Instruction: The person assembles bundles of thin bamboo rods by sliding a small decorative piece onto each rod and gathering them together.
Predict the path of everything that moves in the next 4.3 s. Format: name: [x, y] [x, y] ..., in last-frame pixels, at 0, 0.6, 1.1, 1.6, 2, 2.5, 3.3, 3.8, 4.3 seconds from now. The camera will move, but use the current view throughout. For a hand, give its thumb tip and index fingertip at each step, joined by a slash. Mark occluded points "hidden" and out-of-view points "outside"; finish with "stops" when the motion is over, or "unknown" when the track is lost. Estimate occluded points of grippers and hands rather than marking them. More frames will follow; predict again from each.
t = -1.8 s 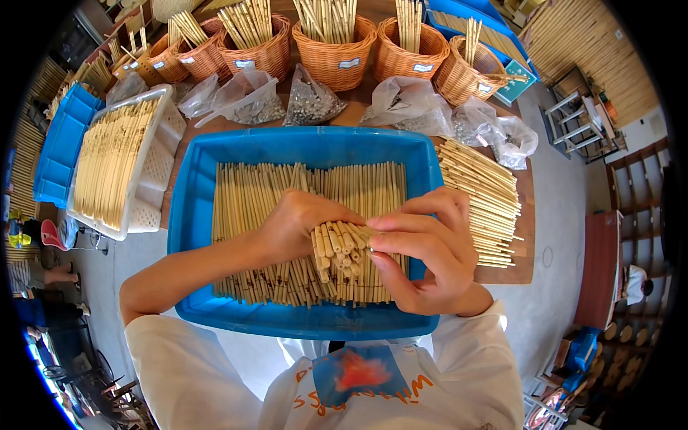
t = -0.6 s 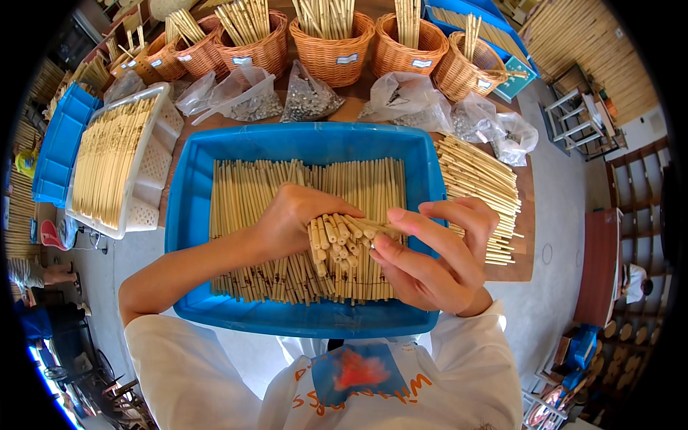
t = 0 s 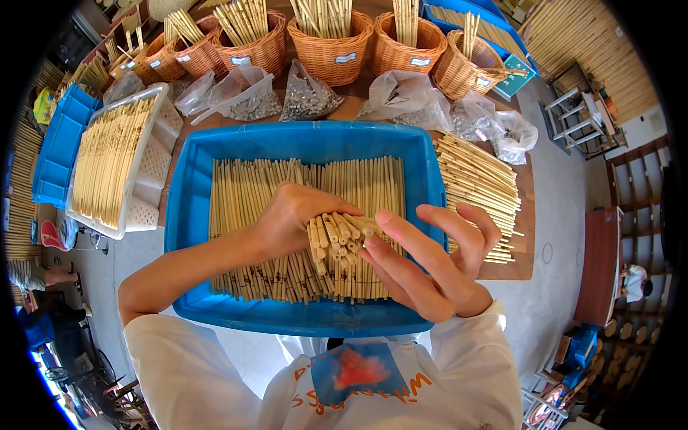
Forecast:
bundle of bamboo rods: [334, 235] [333, 234] [328, 228] [327, 247] [275, 233] [279, 232] [295, 234] [307, 234] [317, 233]
thin bamboo rod: hidden hidden hidden [489, 295] [481, 260] [401, 188] [385, 220] [370, 241] hidden
small silver metal cap: hidden hidden hidden [594, 319] [579, 267] hidden hidden hidden hidden
right hand: [375, 249]/[377, 243] [375, 249]/[373, 247] [366, 246]/[367, 235] [559, 335]/[575, 300] [560, 272]/[560, 249] [367, 251]/[364, 243] [376, 298]/[370, 284] [377, 306]/[374, 296] [380, 304]/[378, 297]

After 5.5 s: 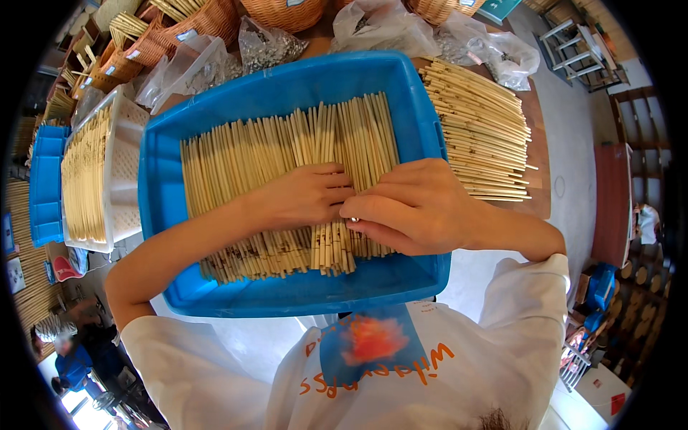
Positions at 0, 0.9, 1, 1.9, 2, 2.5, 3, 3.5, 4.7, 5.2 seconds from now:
bundle of bamboo rods: [327, 193] [330, 181] [330, 178] [320, 172] [320, 171] [329, 168] [333, 160] [338, 155] [320, 137] [306, 127]
thin bamboo rod: hidden hidden hidden hidden hidden [357, 177] [427, 158] [439, 161] [443, 69] [433, 57]
small silver metal cap: [354, 219] [458, 168] [453, 164] hidden hidden hidden [550, 173] [536, 189] hidden hidden
left hand: [333, 214]/[338, 208] [342, 185]/[351, 155] [341, 181]/[352, 154] [344, 177]/[343, 147] [346, 178]/[346, 148] [346, 180]/[349, 147] [346, 173]/[352, 135] [348, 167]/[357, 132] [341, 144]/[336, 126] [336, 133]/[336, 118]
right hand: [358, 224]/[359, 210] [442, 170]/[433, 141] [438, 169]/[426, 141] [355, 211]/[323, 189] [355, 197]/[324, 182] [369, 188]/[353, 172] [489, 225]/[458, 142] [482, 208]/[463, 135] [467, 143]/[453, 119] [405, 166]/[397, 165]

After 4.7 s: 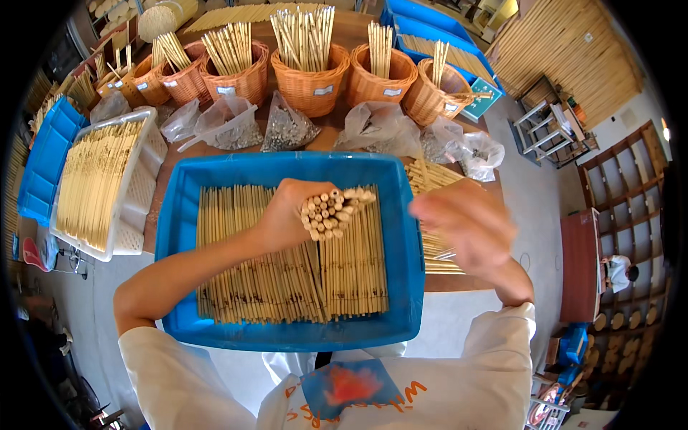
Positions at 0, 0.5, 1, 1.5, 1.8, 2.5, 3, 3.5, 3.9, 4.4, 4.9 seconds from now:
bundle of bamboo rods: [328, 213] [320, 204] [309, 201] [313, 205] [313, 206] [318, 208] [320, 215] [324, 213] [326, 218] [330, 216] [331, 216]
thin bamboo rod: [426, 183] [419, 164] [374, 241] hidden hidden hidden hidden hidden hidden hidden hidden
small silver metal cap: hidden hidden hidden hidden hidden hidden hidden hidden hidden [384, 235] [381, 221]
right hand: [434, 225]/[427, 211] [389, 241]/[385, 239] [385, 281]/[372, 278] [380, 254]/[379, 255] [368, 254]/[366, 255] [359, 225]/[351, 210] [375, 242]/[369, 223] [367, 240]/[353, 212] [421, 210]/[425, 200] [375, 239]/[383, 223] [370, 230]/[382, 214]

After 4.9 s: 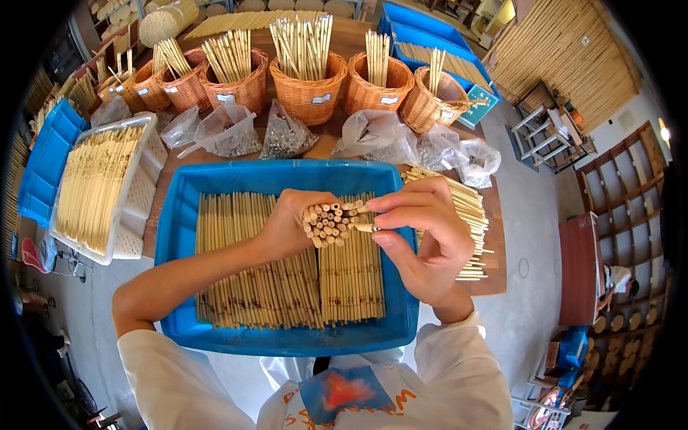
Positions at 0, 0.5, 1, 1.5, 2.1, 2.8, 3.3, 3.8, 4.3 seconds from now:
small silver metal cap: [375, 228] [375, 225] [373, 228] [392, 233] [435, 220] hidden hidden hidden hidden
right hand: [365, 236]/[376, 220] [358, 233]/[383, 205] [361, 240]/[372, 215] [367, 246]/[382, 216] [415, 225]/[431, 209] [382, 273]/[398, 252] [341, 270]/[337, 260] [349, 250]/[333, 246] [364, 257]/[350, 254]

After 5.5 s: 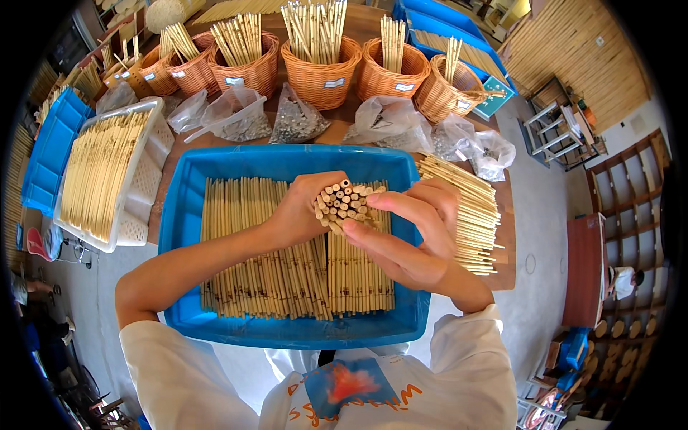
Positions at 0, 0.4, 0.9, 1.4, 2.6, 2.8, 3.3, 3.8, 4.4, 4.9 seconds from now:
thin bamboo rod: hidden hidden hidden [362, 232] [397, 226] [398, 227] [398, 222] [392, 217] [386, 217] [558, 230]
small silver metal cap: hidden hidden hidden [382, 243] [446, 240] [444, 241] [445, 233] [437, 222] [427, 222] hidden
right hand: [356, 233]/[349, 228] [359, 234]/[353, 231] [359, 233]/[357, 227] [378, 238]/[384, 226] [431, 245]/[439, 221] [427, 244]/[437, 225] [428, 237]/[438, 213] [425, 234]/[448, 212] [400, 229]/[432, 213] unknown

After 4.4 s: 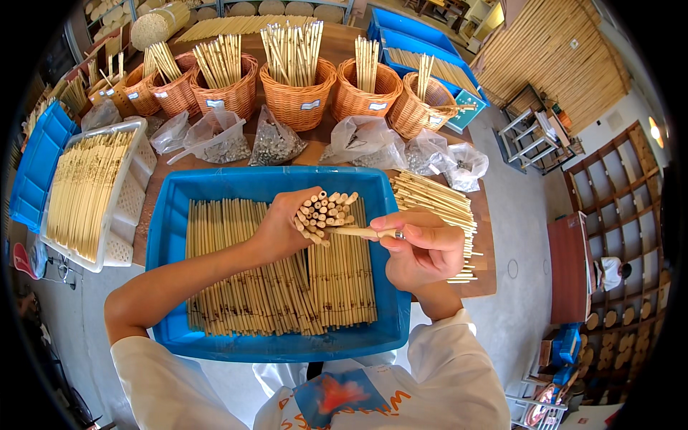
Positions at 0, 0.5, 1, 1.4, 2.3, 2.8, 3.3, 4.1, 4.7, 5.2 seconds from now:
thin bamboo rod: [361, 232] [526, 232] [417, 203] [403, 185] [414, 184] [394, 203] [392, 203] [390, 206] [391, 223] [418, 220]
small silver metal cap: [399, 234] [656, 265] hidden hidden hidden [346, 281] [345, 283] [345, 286] [338, 290] [346, 271]
right hand: [375, 243]/[403, 226] [641, 279]/[650, 246] [381, 278]/[381, 277] [374, 275]/[379, 269] [375, 271]/[372, 265] [355, 290]/[364, 263] [354, 291]/[365, 262] [349, 295]/[363, 267] [342, 299]/[350, 275] [365, 271]/[358, 260]

